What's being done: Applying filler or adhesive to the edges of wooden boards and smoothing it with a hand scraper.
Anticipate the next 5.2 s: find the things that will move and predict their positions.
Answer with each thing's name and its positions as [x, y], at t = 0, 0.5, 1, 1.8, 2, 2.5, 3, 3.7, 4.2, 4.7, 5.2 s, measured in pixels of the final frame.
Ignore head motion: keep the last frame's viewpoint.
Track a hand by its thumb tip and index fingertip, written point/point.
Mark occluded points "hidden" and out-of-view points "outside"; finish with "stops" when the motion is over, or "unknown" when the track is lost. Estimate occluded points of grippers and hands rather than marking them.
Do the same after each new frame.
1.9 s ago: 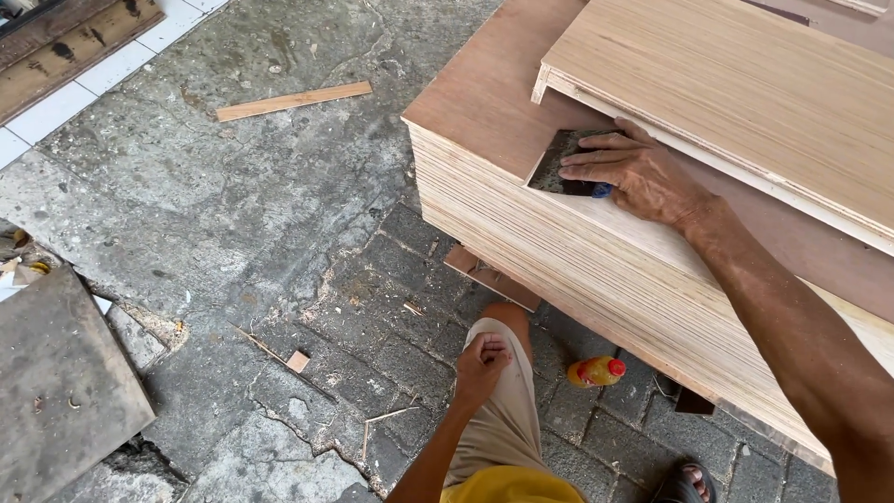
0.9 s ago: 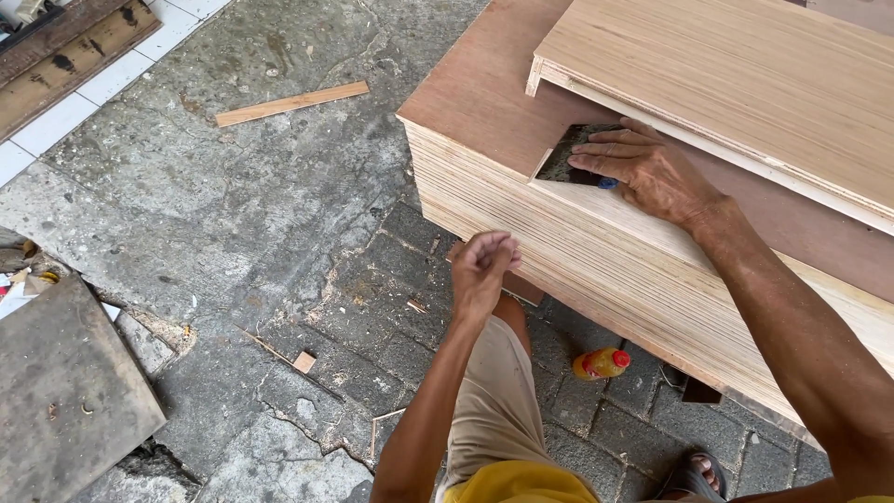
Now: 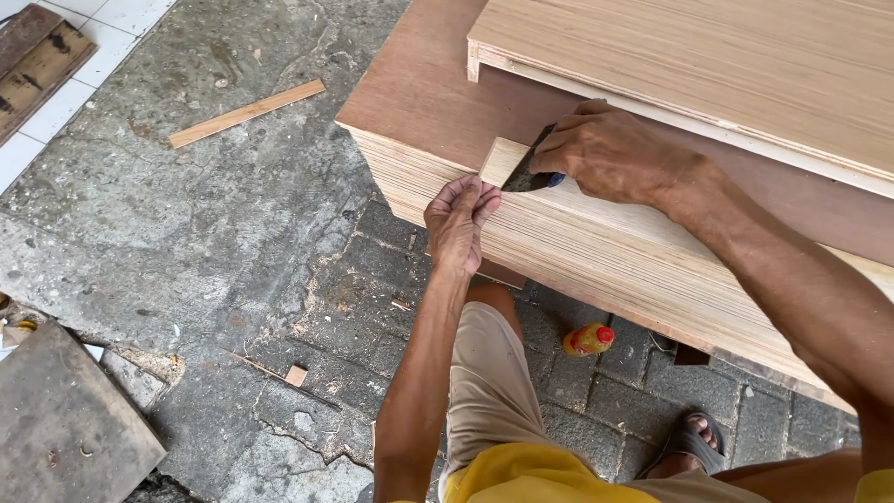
metal scraper with blue grip: [532, 165] [652, 199] [653, 237] [667, 242] [667, 242] [685, 227] [665, 205] [663, 207] [789, 257] [773, 279] [694, 235]
left hand: [477, 182]/[478, 179] [475, 184]/[471, 177] [508, 194]/[507, 167] [561, 206]/[557, 189] [558, 202]/[548, 193] [432, 241]/[432, 246] [405, 228]/[410, 231] [509, 211]/[494, 108] [508, 216]/[490, 110] [510, 202]/[491, 109] [512, 200]/[490, 109]
right hand: [579, 165]/[536, 178] [690, 194]/[646, 180] [693, 265]/[655, 237] [695, 262]/[668, 242] [694, 263]/[668, 242] [731, 257]/[699, 224] [721, 233]/[671, 207] [683, 209]/[673, 223] [843, 280]/[790, 249] [814, 312]/[790, 271] [698, 259]/[686, 233]

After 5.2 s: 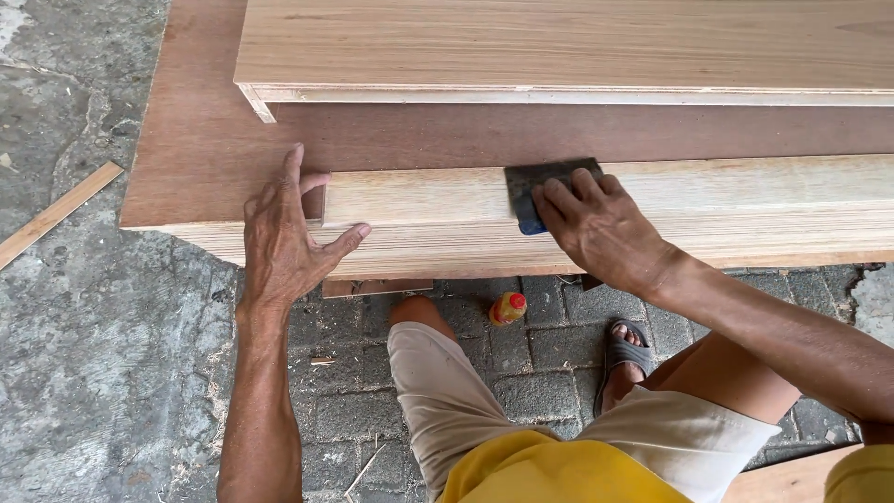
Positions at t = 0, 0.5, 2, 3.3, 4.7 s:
metal scraper with blue grip: [548, 191] [572, 192] [768, 191] [756, 244] [707, 252]
left hand: [368, 230]/[296, 147] [369, 230]/[293, 151] [371, 238]/[303, 153] [346, 215]/[281, 139] [411, 225]/[442, 131]
right hand: [560, 211]/[541, 192] [591, 217]/[559, 199] [740, 251]/[735, 233] [772, 256]/[781, 242] [741, 254]/[730, 244]

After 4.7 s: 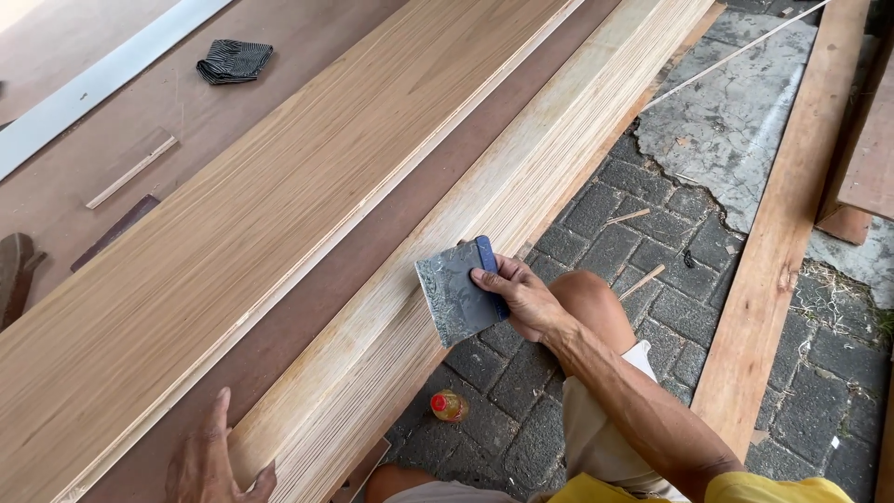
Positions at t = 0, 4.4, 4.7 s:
metal scraper with blue grip: [461, 291] hidden [232, 228]
left hand: [269, 469]/[219, 391] outside outside

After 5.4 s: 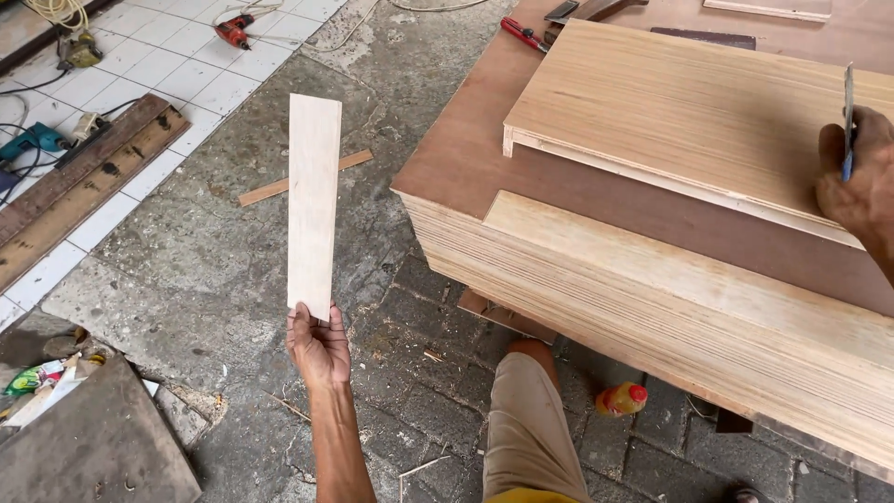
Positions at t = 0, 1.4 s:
metal scraper with blue grip: [848, 123] [479, 118]
short pale plywood strip: [313, 205] [330, 327]
left hand: [299, 308]/[299, 306] [312, 413]/[313, 408]
right hand: [830, 128]/[845, 112] [514, 124]/[525, 103]

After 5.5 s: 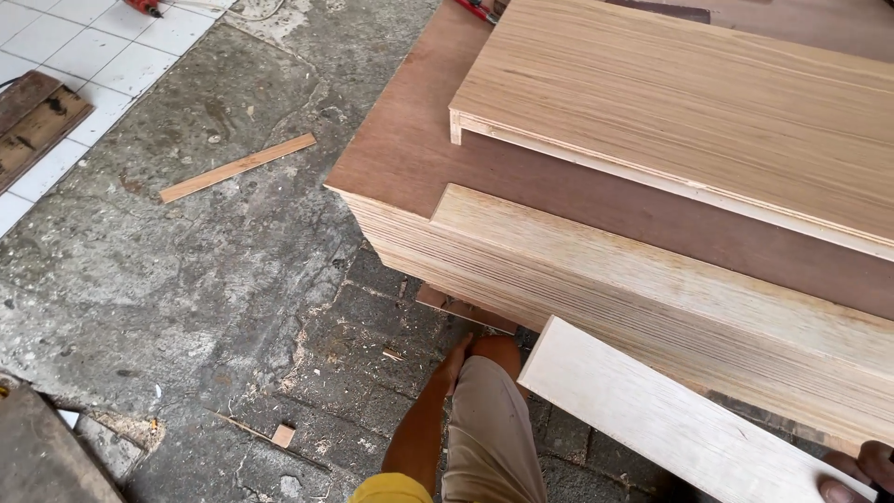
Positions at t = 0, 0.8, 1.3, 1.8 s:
metal scraper with blue grip: hidden outside [807, 462] [834, 492]
short pale plywood strip: [687, 426] [674, 425] [580, 384] [551, 369]
left hand: [471, 329]/[487, 349] [481, 386]/[481, 372] [554, 414]/[565, 378] [536, 372]/[530, 324]
right hand: [858, 482]/outside [815, 483]/[876, 491] [721, 439]/[757, 448] [792, 443]/[818, 479]

